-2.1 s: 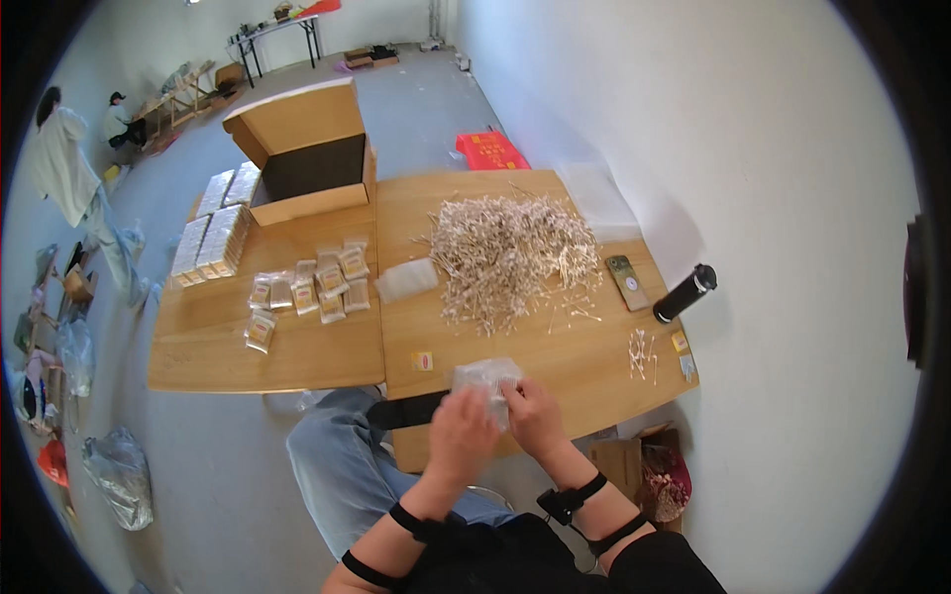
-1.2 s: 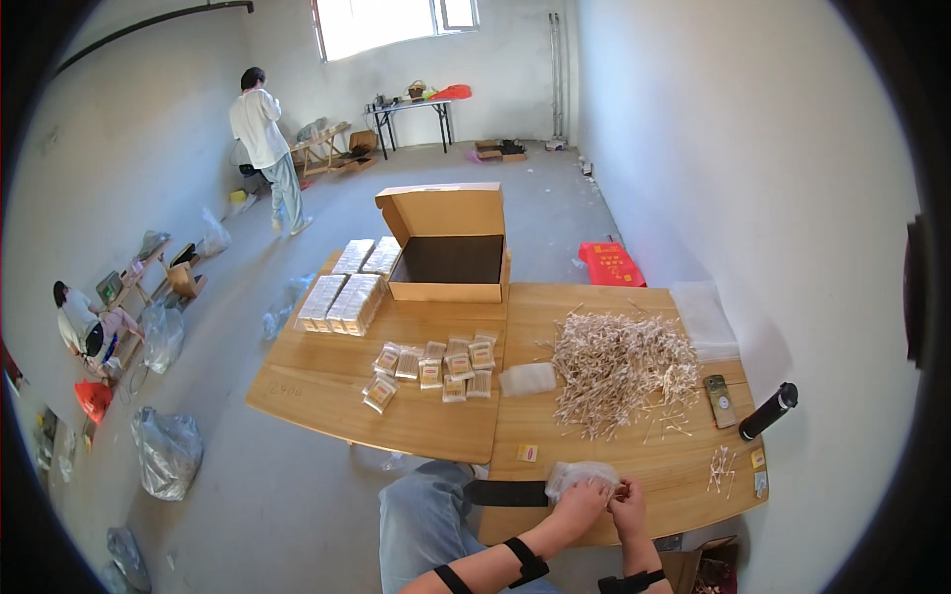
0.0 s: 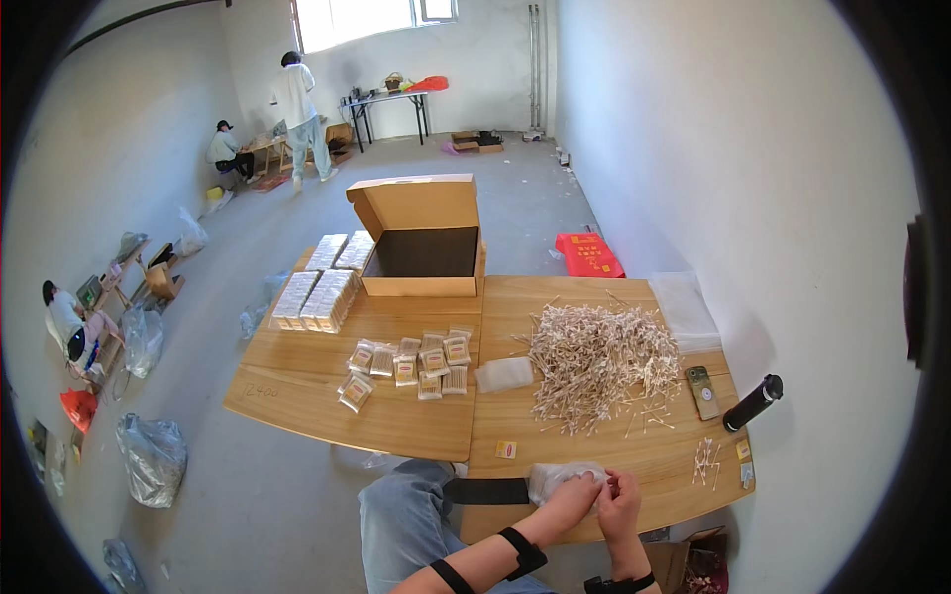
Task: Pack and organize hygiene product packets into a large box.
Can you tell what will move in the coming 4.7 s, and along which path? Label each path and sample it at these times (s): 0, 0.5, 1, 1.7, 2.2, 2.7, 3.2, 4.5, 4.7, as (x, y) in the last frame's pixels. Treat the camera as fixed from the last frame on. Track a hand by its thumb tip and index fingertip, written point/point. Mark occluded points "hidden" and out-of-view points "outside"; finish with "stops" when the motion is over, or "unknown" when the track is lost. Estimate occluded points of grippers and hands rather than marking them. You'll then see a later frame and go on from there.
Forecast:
large clear plastic bag: (565, 480) (564, 480) (566, 484) (583, 493) (587, 494) (574, 481) (575, 484) (552, 483) (558, 479)
cotton swab packet: (355, 391) (355, 391) (355, 391) (347, 392) (353, 390) (510, 473) (579, 508) hidden hidden
left hand: (596, 493)/(596, 486) (588, 501)/(589, 498) (593, 499)/(589, 501) (396, 404)/(384, 391) (370, 406)/(359, 400) (509, 478)/(512, 478) (547, 499)/(535, 484) (577, 521)/(578, 495) (571, 508)/(570, 482)
right hand: (605, 486)/(607, 472) (606, 486)/(608, 473) (609, 487)/(610, 477) (652, 483)/(650, 480) (641, 491)/(645, 486) (570, 520)/(567, 498) (590, 520)/(584, 494) (562, 484)/(554, 484) (555, 492)/(553, 487)

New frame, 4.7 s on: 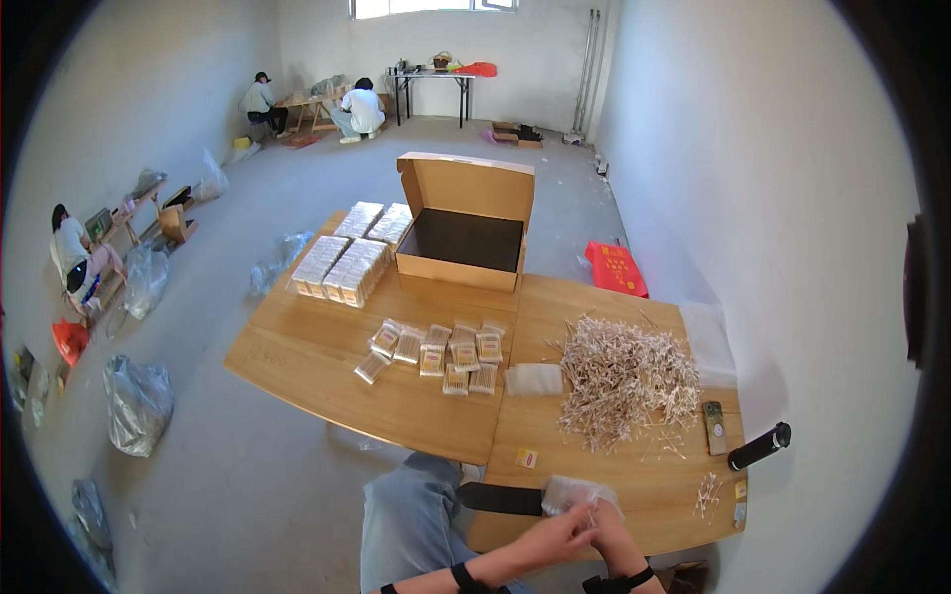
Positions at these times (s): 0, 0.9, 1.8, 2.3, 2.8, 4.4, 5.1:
large clear plastic bag: (578, 496) (580, 511) (598, 507) (591, 503) (580, 498) (588, 508) (588, 508)
cotton swab packet: (371, 367) (366, 382) (623, 513) (615, 509) hidden hidden hidden
cotton swab packet: (464, 353) (464, 353) (464, 353) (464, 353) (464, 353) (453, 366) (535, 464)
left hand: (586, 526)/(589, 501) (365, 398)/(358, 384) (587, 521)/(588, 516) (589, 526)/(592, 518) (595, 529)/(589, 529) (466, 403)/(473, 380) (525, 468)/(523, 452)
right hand: (567, 508)/(564, 502) (588, 528)/(590, 516) (615, 515)/(616, 508) (614, 515)/(615, 508) (607, 521)/(610, 515) (603, 521)/(608, 516) (649, 509)/(652, 504)

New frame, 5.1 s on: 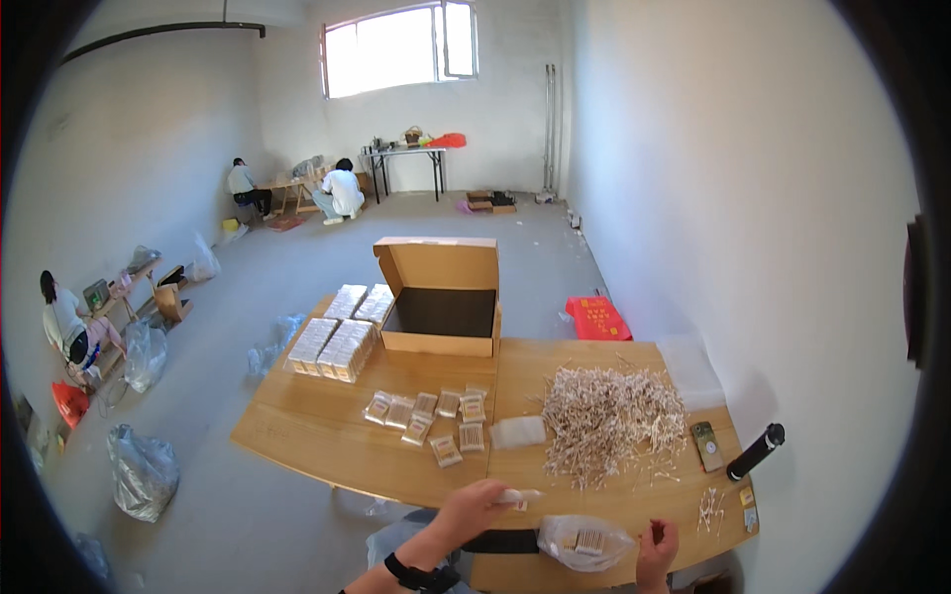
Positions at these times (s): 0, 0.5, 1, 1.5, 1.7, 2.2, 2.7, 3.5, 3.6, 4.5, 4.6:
cotton swab packet: (516, 496) (601, 562) (589, 540) hidden hidden hidden hidden hidden hidden hidden hidden
cotton swab packet: (444, 448) (444, 448) (444, 448) (444, 448) (444, 448) (444, 448) (433, 440) (599, 522) (597, 522) hidden hidden
left hand: (512, 503)/(509, 490) (558, 566)/(554, 537) (564, 550)/(557, 532) (578, 561)/(578, 542) (581, 559)/(583, 542) (485, 480)/(481, 468) (439, 460)/(439, 442) (585, 544)/(593, 531) (585, 544)/(593, 531) (587, 550)/(591, 542) (589, 550)/(592, 542)
right hand: (647, 531)/(650, 526) (604, 579)/(598, 562) (592, 551)/(584, 539) (572, 557)/(570, 545) (562, 558)/(562, 545) (571, 548)/(569, 538) (609, 555)/(632, 534) (607, 541)/(606, 533) stops

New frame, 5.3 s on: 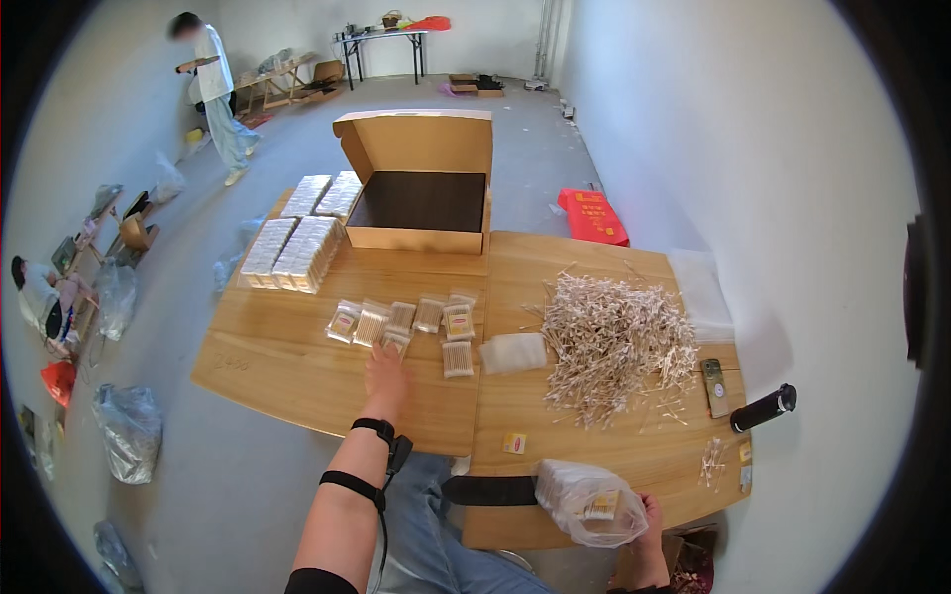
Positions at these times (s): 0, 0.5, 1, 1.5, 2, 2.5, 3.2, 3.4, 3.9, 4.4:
large clear plastic bag: (590, 502) (596, 500) (589, 492) (585, 483) (575, 481) (577, 490) (575, 494) (577, 490) (593, 497) (585, 485)
cotton swab packet: (394, 345) (541, 427) (616, 534) hidden hidden hidden hidden hidden hidden hidden
cotton swab packet: (458, 358) (458, 358) (458, 358) (458, 358) (458, 358) (458, 358) (482, 381) (587, 464) (615, 506) (608, 493)
left hand: (408, 369)/(391, 343) (508, 444)/(505, 422) (574, 510)/(558, 478) (569, 501)/(563, 479) (582, 511)/(579, 489) (468, 369)/(448, 363) (484, 394)/(469, 384) (559, 469)/(557, 449) (589, 522)/(601, 511) (595, 515)/(599, 506)
right hand: (639, 495)/(634, 496) (651, 506)/(662, 493) (608, 532)/(614, 519) (584, 502)/(586, 492) (564, 507)/(559, 497) (555, 496)/(558, 485) (554, 506)/(552, 492) (565, 510)/(563, 499) (613, 506)/(621, 497) (615, 496)/(617, 493)

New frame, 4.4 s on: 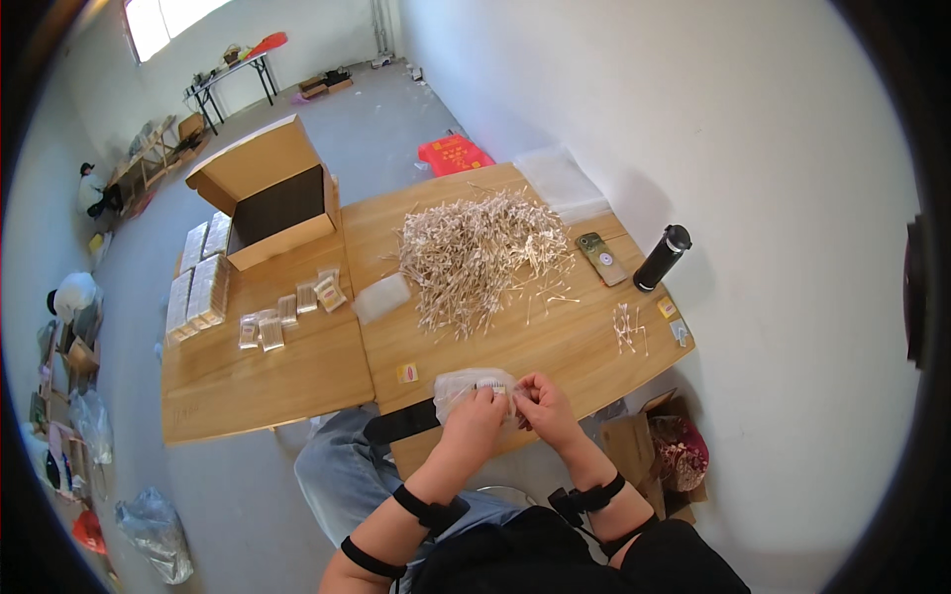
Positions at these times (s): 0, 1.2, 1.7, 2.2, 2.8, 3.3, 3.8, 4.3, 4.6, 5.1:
large clear plastic bag: (475, 391) (519, 421) (513, 411) (458, 398) (476, 394) (461, 392) (454, 390) (467, 402) (465, 407) (469, 398)
cotton swab packet: (330, 294) (334, 298) (347, 309) (499, 409) (473, 418) (455, 410) hidden hidden hidden hidden
cotton swab packet: (270, 334) (270, 334) (270, 334) (270, 334) (270, 334) (270, 334) (270, 334) (276, 339) (268, 347) (480, 421)
left hand: (500, 416)/(499, 407) (346, 306)/(325, 312) (346, 316)/(335, 317) (488, 423)/(498, 406) (454, 411)/(432, 392) (452, 419)/(437, 399) (458, 413)/(449, 391) (287, 342)/(272, 352) (284, 350)/(274, 358) (456, 427)/(455, 412)
right hand: (513, 392)/(515, 389) (546, 386)/(549, 387) (543, 382)/(546, 383) (512, 416)/(507, 387) (508, 423)/(493, 408) (475, 422)/(469, 403) (468, 430)/(471, 421) (464, 426)/(483, 413) (463, 430)/(476, 414) (517, 402)/(525, 382)

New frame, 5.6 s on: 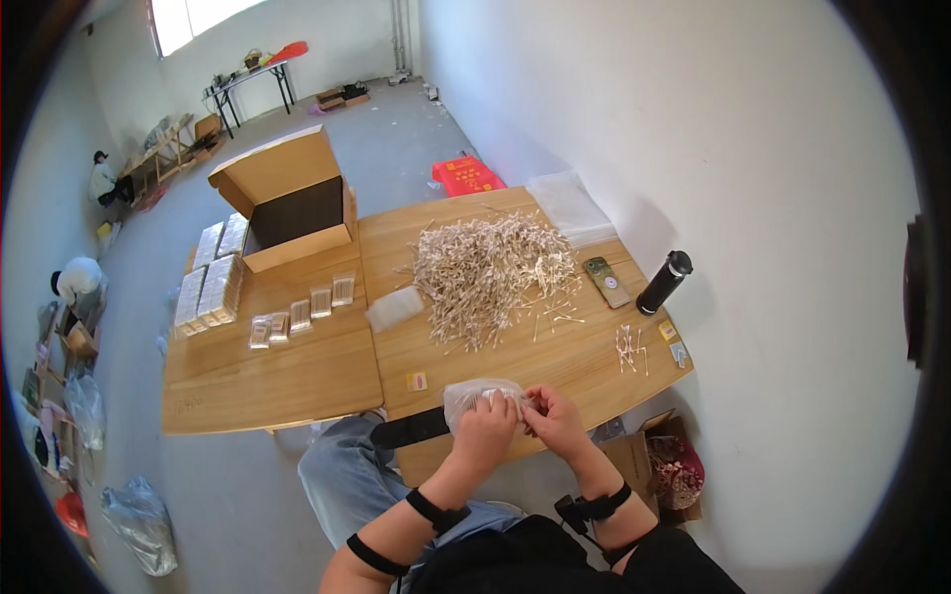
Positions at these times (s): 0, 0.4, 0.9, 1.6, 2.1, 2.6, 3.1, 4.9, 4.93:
large clear plastic bag: (484, 398) (479, 397) (481, 403) (491, 409) (491, 409) (491, 409) (491, 409) (496, 416) (494, 417)
cotton swab packet: (343, 291) (343, 291) (343, 291) (345, 292) (354, 312) (439, 386) (516, 423) hidden hidden
left hand: (504, 419)/(505, 404) (510, 417)/(513, 406) (523, 423)/(521, 419) (370, 316)/(360, 295) (363, 320)/(355, 300) (435, 399)/(437, 382) (465, 422)/(449, 399) (275, 350)/(271, 333) (269, 351)/(264, 335)
right hand: (523, 408)/(523, 400) (524, 403)/(525, 398) (545, 394)/(541, 393) (537, 401)/(543, 382) (535, 401)/(541, 382) (552, 375)/(557, 361) (528, 433)/(513, 412) (491, 435)/(500, 424) (488, 435)/(497, 424)

